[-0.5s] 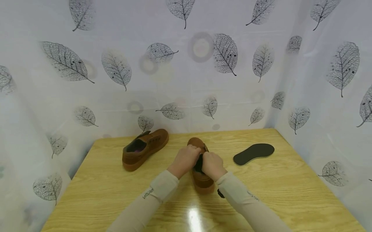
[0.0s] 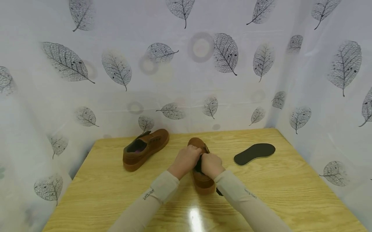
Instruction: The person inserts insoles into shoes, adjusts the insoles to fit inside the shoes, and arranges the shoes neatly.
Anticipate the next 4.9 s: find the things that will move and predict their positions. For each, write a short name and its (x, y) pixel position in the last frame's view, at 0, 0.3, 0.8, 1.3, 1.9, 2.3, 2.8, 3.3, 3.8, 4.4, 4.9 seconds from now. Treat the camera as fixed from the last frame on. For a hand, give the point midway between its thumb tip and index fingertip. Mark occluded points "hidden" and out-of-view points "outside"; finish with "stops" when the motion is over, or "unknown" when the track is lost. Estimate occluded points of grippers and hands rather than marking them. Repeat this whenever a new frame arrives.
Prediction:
left hand: (200, 156) (199, 155) (200, 155) (200, 156) (200, 156) (191, 154) (171, 154) (147, 146) (136, 148) (136, 154) (139, 156)
right hand: (204, 165) (203, 166) (204, 167) (204, 168) (199, 165) (196, 164) (193, 166) (193, 168) (195, 169) stops

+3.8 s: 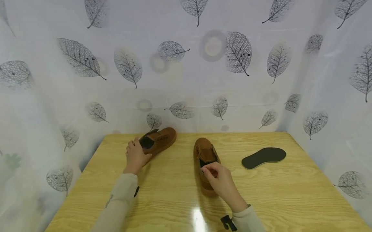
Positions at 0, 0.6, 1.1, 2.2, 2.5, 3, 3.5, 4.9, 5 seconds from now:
brown leather shoe: (154, 146) (153, 146) (156, 147) (168, 155) (170, 158) (173, 160) (175, 162) (175, 165) (175, 165)
left hand: (143, 145) (143, 152) (146, 153) (164, 163) (167, 166) (171, 169) (174, 171) stops
right hand: (202, 171) (204, 170) (203, 170) (207, 170) (207, 170) (207, 170) (207, 171) (216, 170) (218, 169)

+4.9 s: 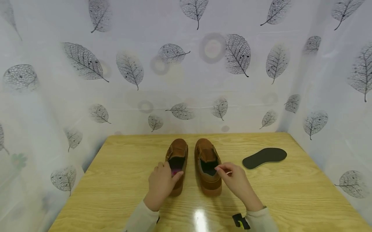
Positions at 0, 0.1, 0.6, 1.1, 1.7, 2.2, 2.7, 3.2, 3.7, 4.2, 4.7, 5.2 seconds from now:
black insole: (264, 157) (264, 157) (264, 157) (265, 157) (265, 157) (267, 158) (266, 160) (265, 162) (264, 163) (258, 162) (246, 153) (230, 151)
right hand: (216, 169) (219, 168) (236, 167) (250, 160) (255, 158) (256, 159) (257, 164) (258, 164) (257, 166) (254, 165) (250, 155) (234, 157)

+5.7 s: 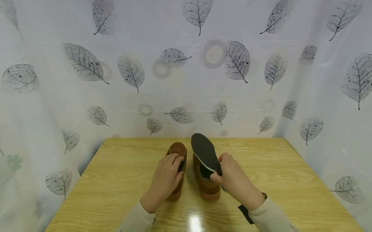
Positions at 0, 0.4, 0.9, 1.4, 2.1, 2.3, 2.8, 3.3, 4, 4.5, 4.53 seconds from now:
black insole: (209, 159) (194, 165) (191, 178) (191, 175) (196, 174) (196, 175) (196, 175) (201, 178) (202, 189) (197, 191) (197, 191)
left hand: (183, 166) (185, 165) (188, 172) (186, 173) (191, 174) (193, 175) (194, 177) (184, 165) (172, 158) stops
right hand: (217, 169) (207, 180) (204, 188) (208, 182) (196, 175) (195, 175) (196, 179) (201, 179) (198, 180) (192, 183) (192, 182)

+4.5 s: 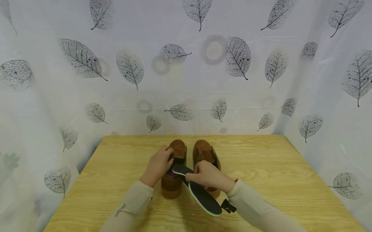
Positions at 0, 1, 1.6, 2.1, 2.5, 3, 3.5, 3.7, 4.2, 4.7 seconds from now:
black insole: (198, 189) (184, 182) (181, 177) (180, 174) (181, 173) (180, 176) (179, 174) (178, 174) (177, 172) (176, 170)
right hand: (192, 180) (181, 174) (177, 170) (176, 166) (174, 166) (174, 181) (175, 176) (174, 175) (172, 173) (172, 169)

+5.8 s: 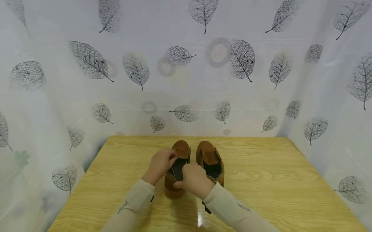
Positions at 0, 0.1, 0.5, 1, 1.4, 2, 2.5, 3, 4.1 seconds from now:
black insole: (180, 171) (179, 171) (179, 168) (179, 165) (178, 166) (178, 164) (176, 164) stops
right hand: (179, 184) (179, 183) (178, 179) (178, 174) (178, 173) (175, 173) (172, 172) (173, 172) (171, 167)

